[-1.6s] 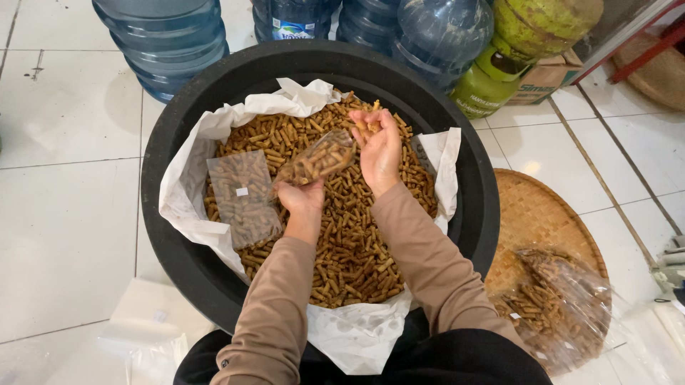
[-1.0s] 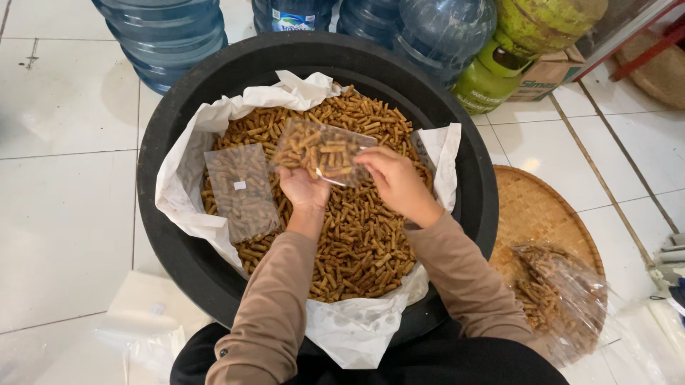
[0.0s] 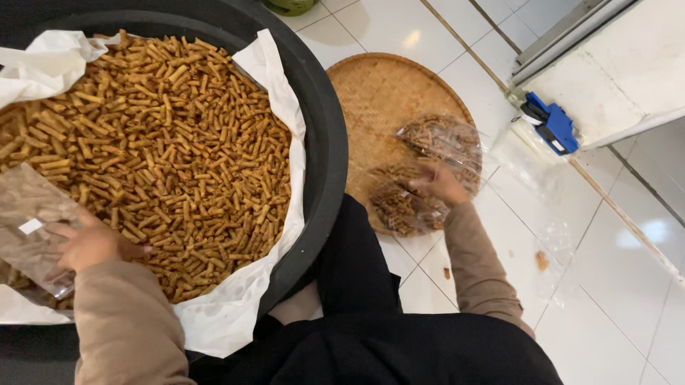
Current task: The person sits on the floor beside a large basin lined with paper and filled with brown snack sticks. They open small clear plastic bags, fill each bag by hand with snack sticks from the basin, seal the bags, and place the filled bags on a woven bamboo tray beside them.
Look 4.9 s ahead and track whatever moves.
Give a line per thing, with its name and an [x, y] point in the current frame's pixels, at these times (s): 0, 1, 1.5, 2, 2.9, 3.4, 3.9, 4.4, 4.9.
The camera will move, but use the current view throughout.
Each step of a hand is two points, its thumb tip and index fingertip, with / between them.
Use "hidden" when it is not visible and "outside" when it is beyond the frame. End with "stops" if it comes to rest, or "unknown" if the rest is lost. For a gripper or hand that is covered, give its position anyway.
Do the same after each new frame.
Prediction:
clear plastic snack bag: [401, 182] [388, 161] [388, 161] [388, 161] [388, 161] [388, 161] [388, 161] hidden hidden
clear plastic snack bag: [37, 228] [77, 107] [187, 113] [171, 141] outside [88, 122] [123, 151] [10, 174] [52, 151]
left hand: [146, 248]/[74, 205] [62, 130]/[53, 123] [222, 157]/[215, 155] [117, 142]/[108, 114] [93, 142]/[67, 102] [205, 151]/[197, 107] [148, 133]/[105, 127] outside outside/[10, 163]
right hand: [410, 183]/[417, 159] [182, 87]/[184, 50] [233, 75]/[225, 90] [175, 65]/[188, 38] [134, 152]/[106, 138] [143, 101]/[119, 78] [125, 141]/[95, 121] [172, 153]/[167, 152] [239, 240]/[219, 215]

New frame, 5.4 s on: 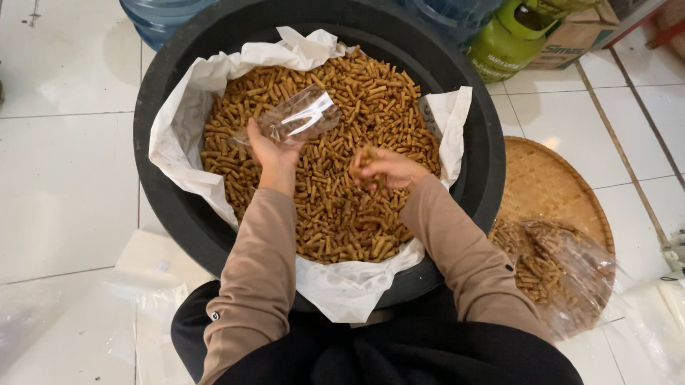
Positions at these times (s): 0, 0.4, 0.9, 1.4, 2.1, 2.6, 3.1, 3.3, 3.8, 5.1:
clear plastic snack bag: [293, 119] [302, 118] [300, 110] [289, 105] [301, 113] [307, 118] [318, 114] [311, 114] [303, 114] [309, 117]
handful of brown snack sticks: [368, 169] [349, 83] hidden hidden hidden hidden hidden hidden hidden hidden
left hand: [251, 121]/[269, 113] [261, 125]/[280, 119] [258, 124]/[276, 112] [245, 117]/[266, 100] [256, 127]/[275, 114] [263, 130]/[283, 118] [274, 127]/[296, 112] [268, 126]/[289, 110] [263, 122]/[282, 106] [262, 129]/[282, 118]
right hand: [362, 172]/[359, 166] [361, 67]/[365, 55] [369, 51]/[340, 62] [306, 240]/[297, 206] [379, 193]/[365, 184] [335, 65]/[323, 50] [357, 48]/[338, 41] [377, 87]/[370, 85] [365, 255]/[348, 214] [370, 54]/[377, 43]

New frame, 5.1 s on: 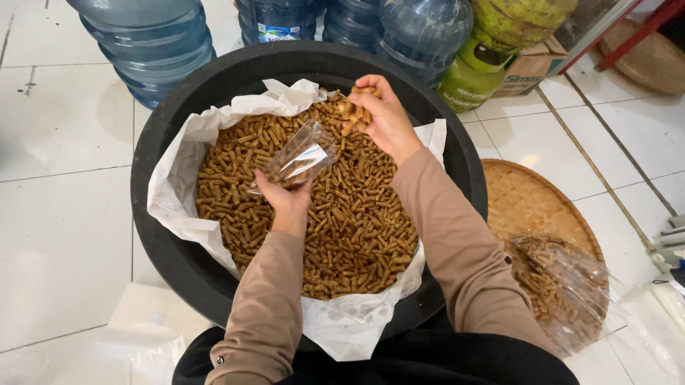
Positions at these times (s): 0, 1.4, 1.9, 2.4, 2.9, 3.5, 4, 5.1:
clear plastic snack bag: hidden hidden hidden hidden hidden hidden [536, 277] [500, 276]
clear plastic snack bag: [300, 158] [318, 161] [306, 155] [304, 164] [310, 158] [311, 165] [315, 172] [579, 273]
left hand: [256, 174]/[274, 161] [301, 151]/[311, 148] [283, 149]/[292, 143] [295, 155]/[298, 153] [297, 151]/[302, 146] [291, 156]/[301, 150] [296, 162]/[306, 155] [482, 276]/[458, 262]
right hand: [353, 101]/[358, 91] [344, 188]/[336, 166] [358, 159]/[351, 142] [329, 172]/[323, 160] [331, 178]/[325, 158] [342, 180]/[337, 164] [360, 176]/[364, 171] [600, 295]/[594, 263]

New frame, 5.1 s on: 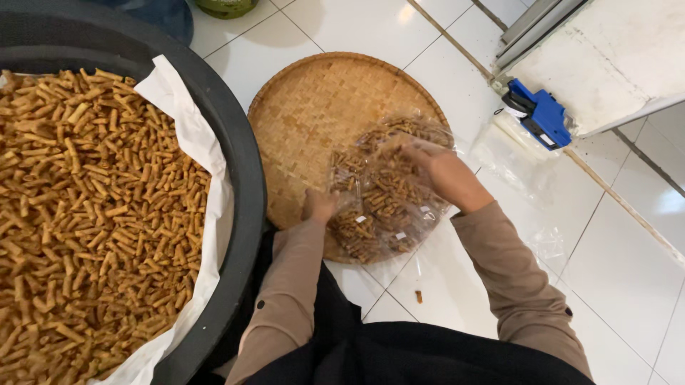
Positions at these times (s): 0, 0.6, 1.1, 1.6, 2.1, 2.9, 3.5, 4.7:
clear plastic snack bag: [351, 187] [348, 205] [359, 209] hidden hidden hidden hidden hidden
clear plastic snack bag: [391, 166] [386, 178] [387, 180] hidden hidden hidden hidden hidden
left hand: [339, 192]/[315, 189] [328, 209]/[338, 209] [370, 219]/[379, 226] outside outside outside outside outside
right hand: [415, 179]/[399, 148] [387, 178]/[377, 161] [414, 189]/[410, 164] [169, 242]/[144, 216] [106, 276]/[91, 255] [97, 85]/[122, 39] [5, 250]/outside [42, 243]/[20, 247]

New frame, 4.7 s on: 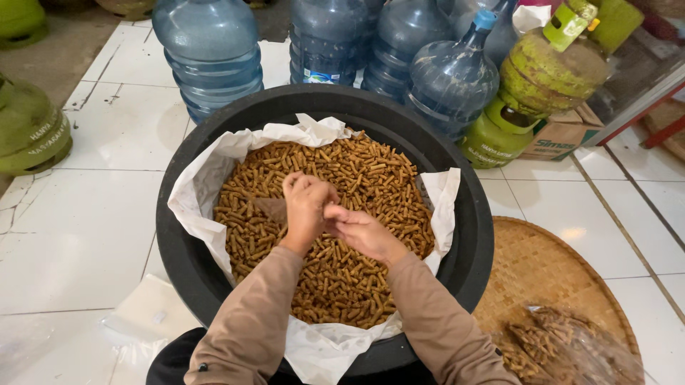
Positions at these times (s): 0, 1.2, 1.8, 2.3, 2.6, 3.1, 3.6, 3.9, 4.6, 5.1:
clear plastic snack bag: [287, 212] [283, 190] [309, 203] [310, 199] [318, 205] [320, 203] [318, 197] [314, 193] [312, 188] [321, 194]
handful of brown snack sticks: hidden hidden hidden hidden hidden [371, 232] [343, 159] [336, 186] hidden hidden
handful of brown snack sticks: hidden hidden hidden hidden hidden hidden hidden hidden [348, 256] [346, 151]
left hand: [346, 198]/[337, 199] [269, 162]/[248, 164] [274, 181]/[278, 192] [270, 188]/[282, 197] [277, 195]/[291, 209] [276, 197]/[294, 202] [274, 202]/[299, 194] [266, 201]/[292, 192] [257, 198]/[287, 186] [267, 200]/[295, 192]
right hand: [336, 227]/[327, 221] [344, 203]/[336, 197] [385, 156]/[398, 155] [366, 179]/[379, 172] [365, 184]/[382, 176] [362, 231]/[363, 217] [353, 147]/[349, 132] [374, 142]/[341, 152] [351, 270]/[343, 255] [351, 149]/[354, 138]

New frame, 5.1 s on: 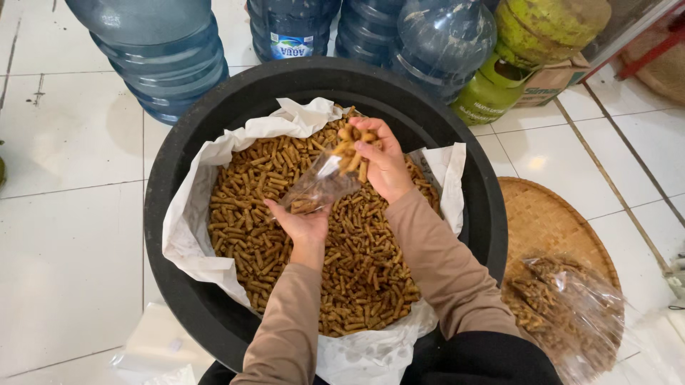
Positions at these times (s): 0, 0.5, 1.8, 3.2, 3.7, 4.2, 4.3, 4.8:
clear plastic snack bag: [320, 185] [319, 181] [366, 225] [534, 362] [527, 365] [507, 363] [508, 355] [510, 343]
left hand: [265, 203]/[291, 185] [259, 201]/[290, 178] [355, 214]/[367, 210] [216, 319]/[214, 305] [213, 317]/[208, 308] [103, 357]/[95, 354] [139, 333]/[104, 342] [172, 350]/[99, 363]
right hand: [360, 145]/[362, 131] [360, 194]/[362, 192] [386, 278]/[386, 239] [516, 371]/[540, 350] [499, 378]/[523, 358] [502, 380]/[514, 349] [508, 370]/[518, 341] outside/[529, 367]

